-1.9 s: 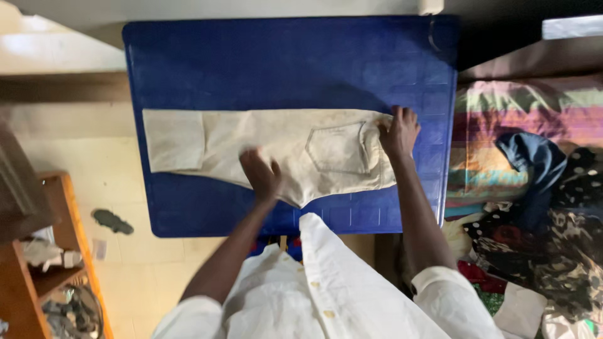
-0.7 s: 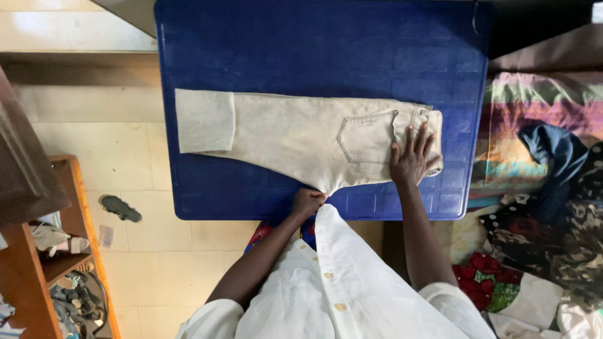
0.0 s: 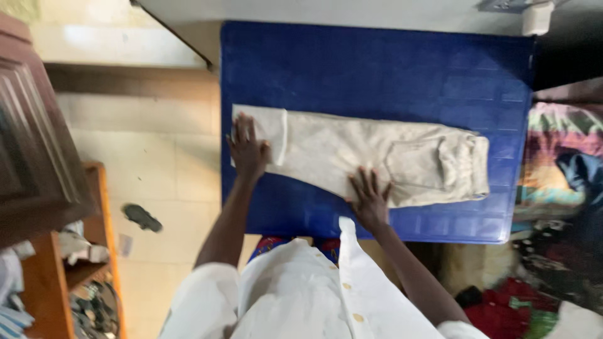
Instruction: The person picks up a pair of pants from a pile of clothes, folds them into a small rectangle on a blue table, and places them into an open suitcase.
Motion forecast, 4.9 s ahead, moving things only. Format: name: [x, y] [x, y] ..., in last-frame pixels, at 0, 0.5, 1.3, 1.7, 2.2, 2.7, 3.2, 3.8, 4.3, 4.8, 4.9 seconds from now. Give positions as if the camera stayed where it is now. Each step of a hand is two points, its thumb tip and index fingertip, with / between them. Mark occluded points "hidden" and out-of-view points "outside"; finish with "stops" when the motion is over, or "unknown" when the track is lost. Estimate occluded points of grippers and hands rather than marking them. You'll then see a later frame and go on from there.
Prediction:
cream denim pants: [360, 155] [359, 157] [382, 160] [388, 160] [386, 161] [388, 158] [364, 159] [338, 158] stops
left hand: [266, 139]/[249, 116] [249, 144]/[238, 129] [300, 148]/[303, 136] [317, 149]/[320, 124] [327, 156]/[328, 127] [309, 146]/[296, 124] [294, 158]/[287, 150] [280, 186]/[286, 168] [283, 173]/[295, 172] [288, 180]/[294, 177] [296, 190]/[299, 182]
right hand: [348, 198]/[353, 174] [288, 140]/[294, 119] [325, 148]/[334, 135] [350, 144]/[354, 142] [347, 124]/[354, 131] [348, 129]/[359, 123] [292, 162]/[307, 139] [330, 223]/[321, 198] [331, 204]/[334, 196] [329, 178]/[338, 181] [329, 178]/[337, 181]

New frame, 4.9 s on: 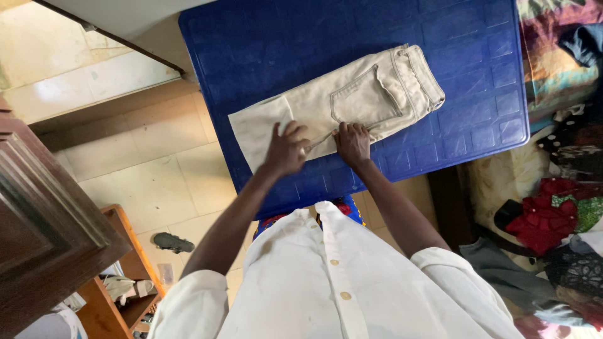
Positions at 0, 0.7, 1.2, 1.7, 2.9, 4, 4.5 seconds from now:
left hand: [305, 153]/[306, 144] [298, 153]/[300, 150] [297, 145]/[298, 124] [292, 149]/[293, 123] [256, 234]/[269, 218] [113, 169]/[141, 163] [217, 153]/[232, 140]
right hand: [334, 132]/[343, 132] [336, 132]/[344, 128] [308, 146]/[319, 139] [302, 159]/[307, 143] [331, 253]/[317, 239] [260, 179]/[277, 163] [246, 184]/[257, 168]

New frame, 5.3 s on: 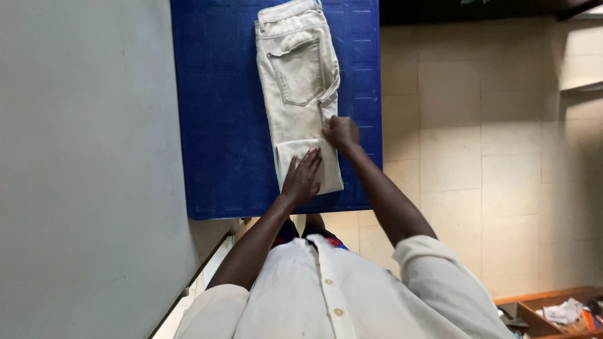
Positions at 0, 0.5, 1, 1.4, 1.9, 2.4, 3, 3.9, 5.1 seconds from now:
cream denim pants: [301, 99] [299, 99] [297, 99] [297, 113] [297, 102] [295, 97] [296, 98] [296, 100] [294, 94]
left hand: [316, 186]/[319, 155] [318, 194]/[321, 159] [320, 183]/[325, 167] [313, 207]/[321, 184] [307, 153]/[328, 143] [295, 108]/[284, 105] [277, 155]/[266, 156] [296, 102]/[291, 74] [280, 145]/[276, 129]
right hand: [325, 127]/[332, 126] [322, 131]/[323, 126] [334, 149]/[319, 132] [328, 134]/[319, 115] [318, 145]/[310, 123] [317, 123]/[324, 112] [316, 115]/[321, 109] [300, 118]/[306, 93] [323, 158]/[312, 131]

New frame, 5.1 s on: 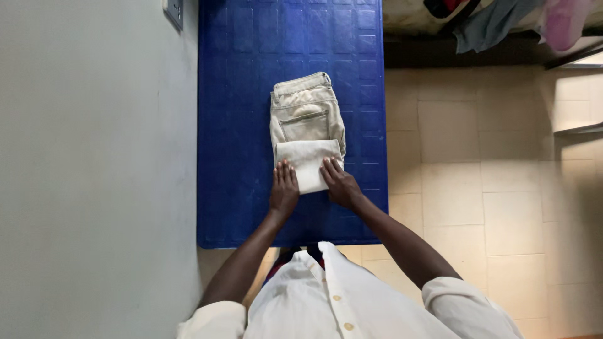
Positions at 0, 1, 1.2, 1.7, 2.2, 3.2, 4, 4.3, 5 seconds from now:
cream denim pants: [307, 134] [312, 167] [308, 164] [307, 159] [310, 157] [303, 192] stops
left hand: [292, 181]/[290, 166] [298, 135]/[285, 137] [289, 136]/[278, 137] [286, 147]/[277, 154] [285, 146]/[278, 151] [256, 205]/[270, 187] [303, 206]/[300, 184] [293, 202]/[286, 179] [292, 201]/[285, 178]
right hand: [333, 194]/[324, 169] [334, 157]/[341, 161] [337, 144]/[339, 151] [334, 139]/[340, 148] [341, 142]/[343, 148] [334, 208]/[329, 195] [308, 207]/[319, 186] [326, 195]/[350, 183] [342, 185]/[343, 189]

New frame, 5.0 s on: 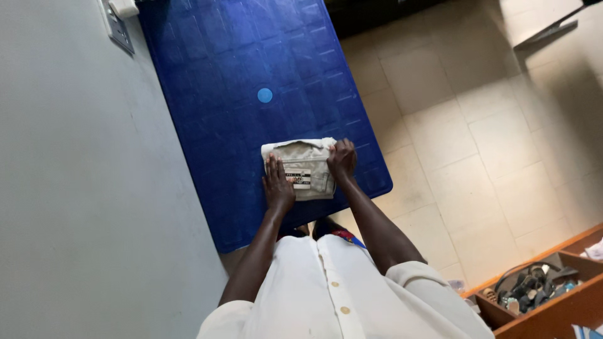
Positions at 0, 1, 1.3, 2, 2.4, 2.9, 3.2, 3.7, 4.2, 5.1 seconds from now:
cream denim pants: [301, 169] [301, 167] [302, 168] [298, 161] [298, 159] [302, 167] [305, 176] [307, 173] [308, 174] [459, 198]
left hand: [291, 178]/[277, 159] [293, 175]/[279, 153] [299, 172]/[283, 153] [332, 169]/[323, 140] [333, 168]/[317, 138] [287, 164]/[265, 154] [280, 171]/[270, 173] [268, 198]/[281, 183] [285, 168]/[274, 175] [435, 182]/[423, 185]
right hand: [332, 148]/[335, 151] [335, 142]/[337, 143] [335, 139]/[337, 140] [327, 122]/[329, 128] [326, 120]/[329, 127] [321, 152]/[340, 154] [322, 162]/[329, 167] [348, 188]/[338, 175] [329, 170]/[340, 168] [498, 203]/[495, 198]

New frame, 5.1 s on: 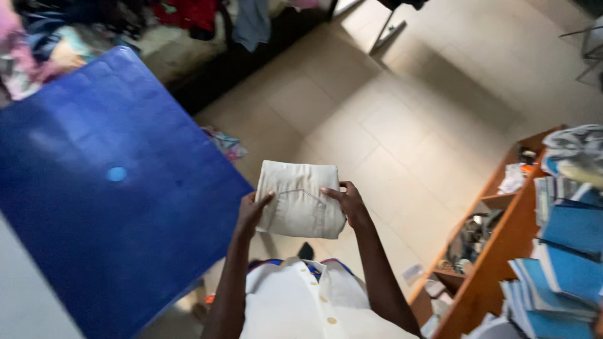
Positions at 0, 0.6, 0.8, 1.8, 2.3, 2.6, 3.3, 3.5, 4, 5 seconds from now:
cream denim pants: [301, 200] [356, 157] [369, 122] [417, 8] outside outside outside outside outside outside
left hand: [272, 195]/[271, 201] [333, 144]/[327, 153] [346, 108]/[341, 116] outside/[393, 7] outside outside outside outside outside outside
right hand: [325, 191]/[334, 186] [385, 151]/[386, 156] [395, 115]/[397, 124] outside/[437, 9] outside outside outside outside outside outside

